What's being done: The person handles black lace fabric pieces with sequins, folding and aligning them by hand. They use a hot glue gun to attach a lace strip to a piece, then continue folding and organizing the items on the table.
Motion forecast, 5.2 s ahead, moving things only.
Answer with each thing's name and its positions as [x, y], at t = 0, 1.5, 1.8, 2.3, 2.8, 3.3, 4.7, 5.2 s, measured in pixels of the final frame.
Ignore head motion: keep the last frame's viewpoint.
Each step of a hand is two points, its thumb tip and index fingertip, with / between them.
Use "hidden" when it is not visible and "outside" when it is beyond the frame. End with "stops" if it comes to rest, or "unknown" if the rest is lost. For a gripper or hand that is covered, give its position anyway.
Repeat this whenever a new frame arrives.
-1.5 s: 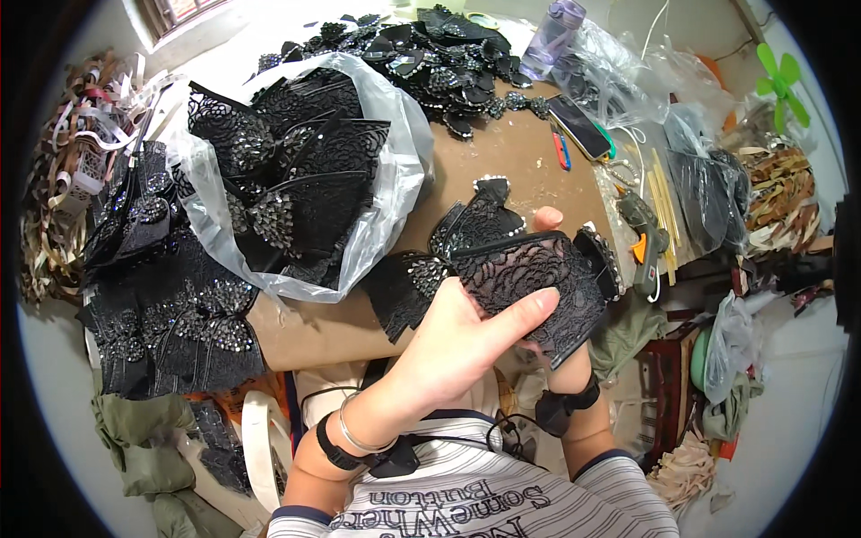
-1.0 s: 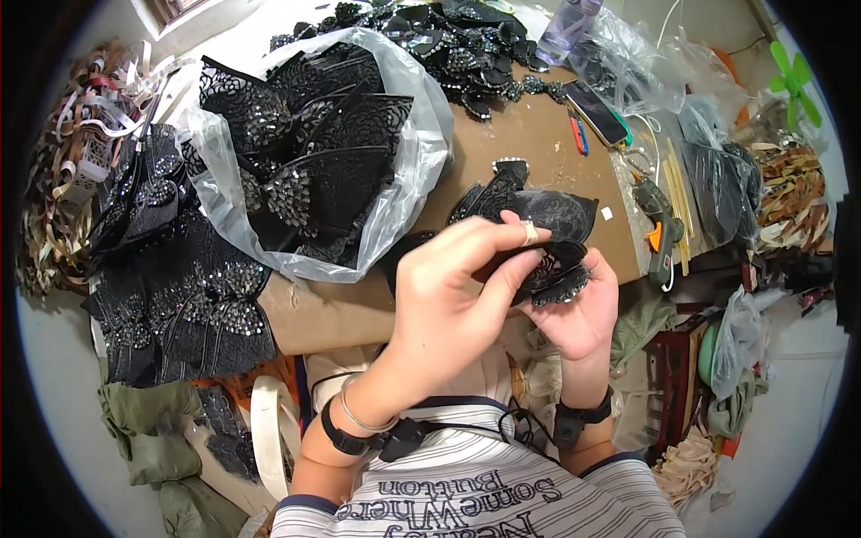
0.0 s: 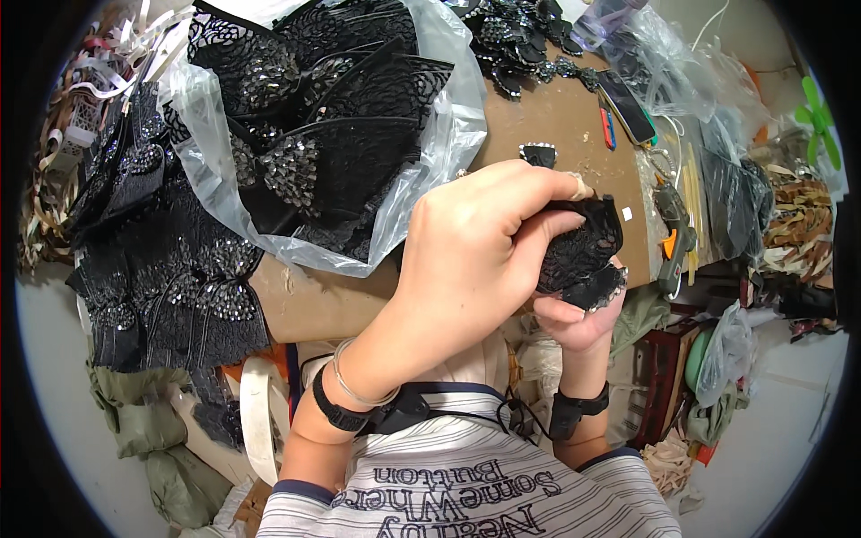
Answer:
black lace sequined bow: [576, 245] [481, 217] [491, 219] stops
black lace sequined bow: hidden outside outside outside [618, 37] [632, 243] [619, 286] [624, 293]
left hand: [547, 212]/[562, 185] [472, 295]/[468, 267] [459, 277]/[463, 249] [468, 278]/[481, 250] [480, 285]/[482, 252] [614, 226]/[626, 210] [557, 272]/[585, 275] [557, 272]/[569, 252]
right hand: [603, 245]/[576, 215] [570, 67]/[571, 57] outside outside [607, 34]/[618, 30] [653, 276]/[618, 217] [618, 287]/[622, 237] [625, 299]/[633, 255]

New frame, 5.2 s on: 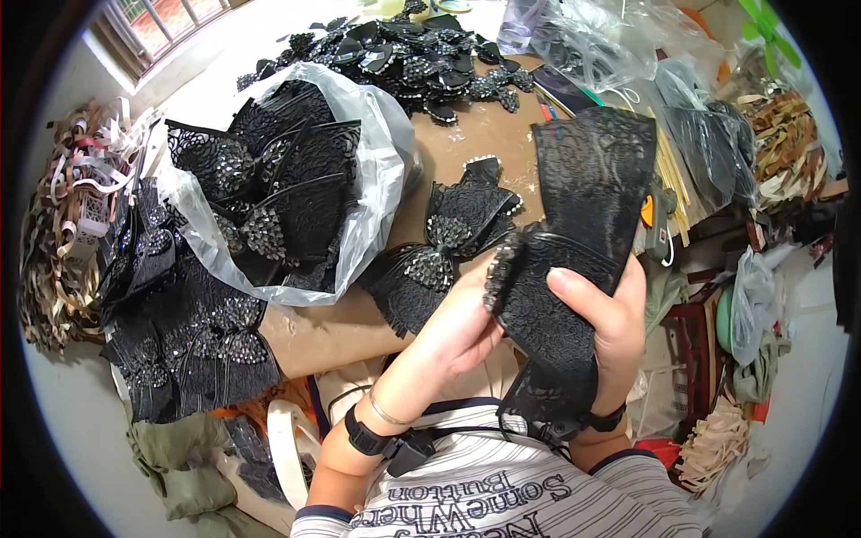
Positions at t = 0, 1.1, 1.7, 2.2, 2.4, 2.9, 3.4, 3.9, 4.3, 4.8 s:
black lace sequined bow: [565, 269] [528, 282] [446, 218] [422, 239] [422, 239] [422, 239] [422, 239] hidden hidden hidden
black lace sequined bow: hidden hidden [600, 250] [553, 245] [564, 268] [526, 282] [523, 261] [418, 223] stops
black lace sequined bow: hidden hidden hidden hidden hidden hidden hidden [582, 254] [561, 313] [537, 271]
left hand: [509, 269]/[522, 248] [503, 305]/[505, 255] [481, 279]/[474, 222] [500, 301]/[505, 286] [502, 350]/[513, 346] [518, 350]/[533, 326] [511, 276]/[509, 255] [467, 277]/[441, 198] [517, 360]/[542, 351] [518, 342]/[532, 315]
right hand: [556, 273]/[561, 230] [575, 293]/[554, 222] [605, 221]/[601, 192] [542, 293]/[531, 245] [561, 268]/[539, 252] [558, 266]/[536, 247] [580, 253]/[544, 239] [566, 281]/[543, 235] [578, 271]/[523, 253] [576, 231]/[518, 246]

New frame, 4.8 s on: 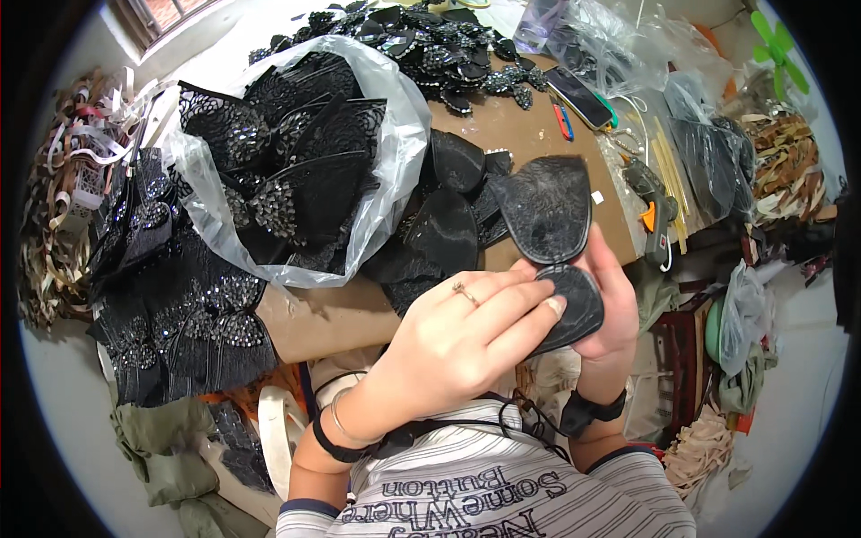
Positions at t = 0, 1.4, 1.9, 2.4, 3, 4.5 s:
translucent plastic bag of lace bows: [299, 164] [299, 164] [299, 164] [299, 164] [299, 164] [297, 138]
black lace sequined bow: [554, 262] [528, 253] [460, 231] [460, 223] [477, 212] [363, 223]
black lace sequined bow: hidden hidden [451, 6] [451, 6] hidden [457, 28]
left hand: [534, 332]/[550, 305] [501, 236]/[487, 270] [412, 209]/[412, 192] [452, 252]/[423, 206] [461, 263]/[429, 208] [342, 136]/[272, 89]
right hand: [591, 226]/[536, 237] [548, 269]/[508, 248] [474, 235]/[496, 188] [522, 240]/[529, 225] [466, 206]/[482, 175] [448, 12]/[440, 2]

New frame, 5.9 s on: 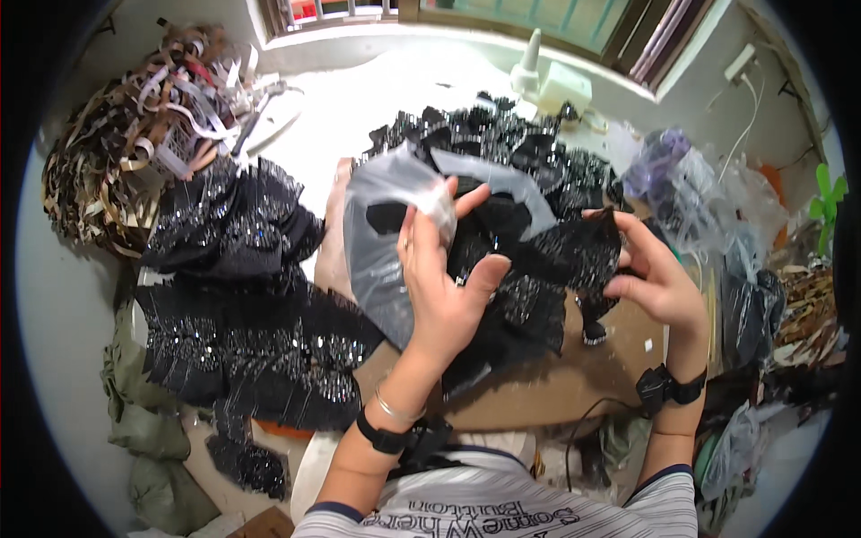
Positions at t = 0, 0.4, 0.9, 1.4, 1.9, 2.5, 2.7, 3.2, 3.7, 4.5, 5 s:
translucent plastic bag of lace bows: [444, 256] [445, 256] [429, 260] [426, 249] [421, 256] [413, 257] [414, 259] [423, 269] [443, 273] [464, 267] [477, 262]
black lace sequined bow: [568, 253] [523, 315] [534, 338] [533, 241] [568, 240] [561, 244] [563, 248] [450, 256] [474, 263] [474, 263] hidden
left hand: [514, 257]/[454, 189] [514, 321]/[472, 214] [512, 311]/[475, 220] [512, 301]/[477, 213] [501, 272]/[474, 215] [500, 274]/[471, 215] [503, 279]/[477, 218] [327, 251]/[363, 185] [517, 313]/[437, 224] [509, 285]/[442, 217] [518, 259]/[444, 178]
right hand: [612, 281]/[596, 206] [569, 322]/[574, 246] [534, 366]/[527, 350] [578, 198]/[567, 164] [595, 240]/[557, 230] [578, 241]/[554, 235] [573, 245]/[569, 263] [487, 263]/[481, 218] [514, 196]/[504, 190] [575, 298]/[581, 280] [613, 184]/[595, 172]

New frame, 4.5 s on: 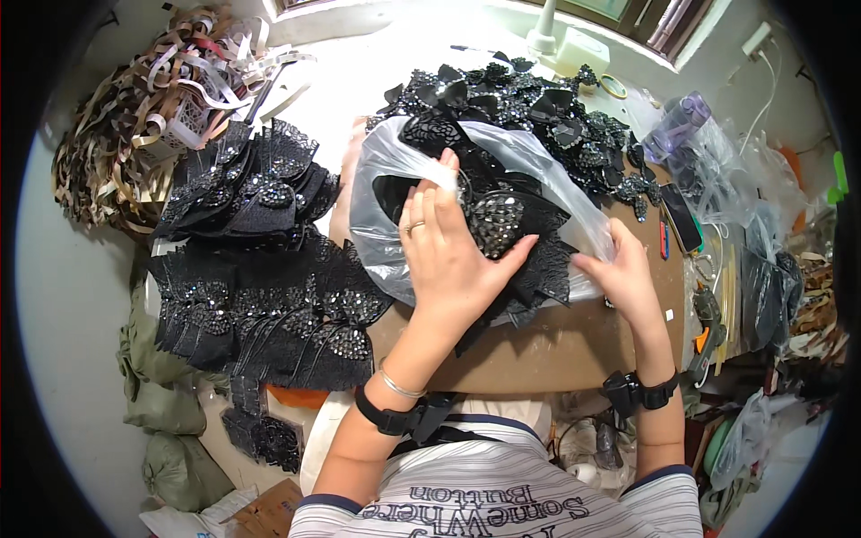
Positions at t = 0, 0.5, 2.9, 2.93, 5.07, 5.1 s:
translucent plastic bag of lace bows: [474, 222] [482, 207] [516, 285] [567, 293] [457, 277] [469, 276]
left hand: [520, 237]/[445, 164] [524, 199]/[445, 121] [540, 167]/[541, 137] [541, 165]/[545, 139] [513, 279]/[511, 260] [510, 279]/[507, 260]
right hand: [590, 255]/[595, 236] [620, 119]/[600, 107] [639, 276]/[626, 234] [662, 271]/[651, 236] [547, 217]/[531, 211] [548, 221]/[533, 218]

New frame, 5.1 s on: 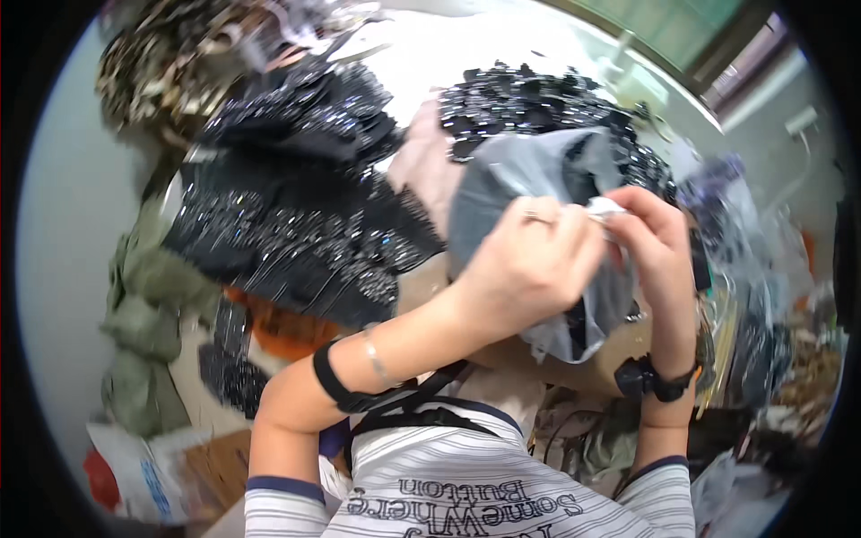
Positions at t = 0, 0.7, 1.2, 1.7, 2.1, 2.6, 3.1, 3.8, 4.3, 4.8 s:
translucent plastic bag of lace bows: [541, 242] [570, 253] [586, 246] [590, 244] [566, 247] [557, 242] [554, 254] [564, 259] [585, 267] [116, 339]
left hand: [579, 253]/[583, 235] [585, 226]/[563, 248] [581, 262]/[600, 247] [527, 177]/[531, 135] [572, 236]/[587, 206] [622, 246]/[606, 234] [605, 275]/[598, 264] [571, 285]/[578, 255] [651, 246]/[645, 227] [72, 310]/[74, 312]
right hand: [618, 217]/[605, 211] [576, 281]/[580, 256] [585, 304]/[592, 305] [559, 260]/[582, 174] [589, 245]/[599, 223] [638, 230]/[631, 222] [624, 266]/[636, 253] [636, 314]/[652, 297] [655, 360]/[645, 305] [577, 266]/[559, 240]

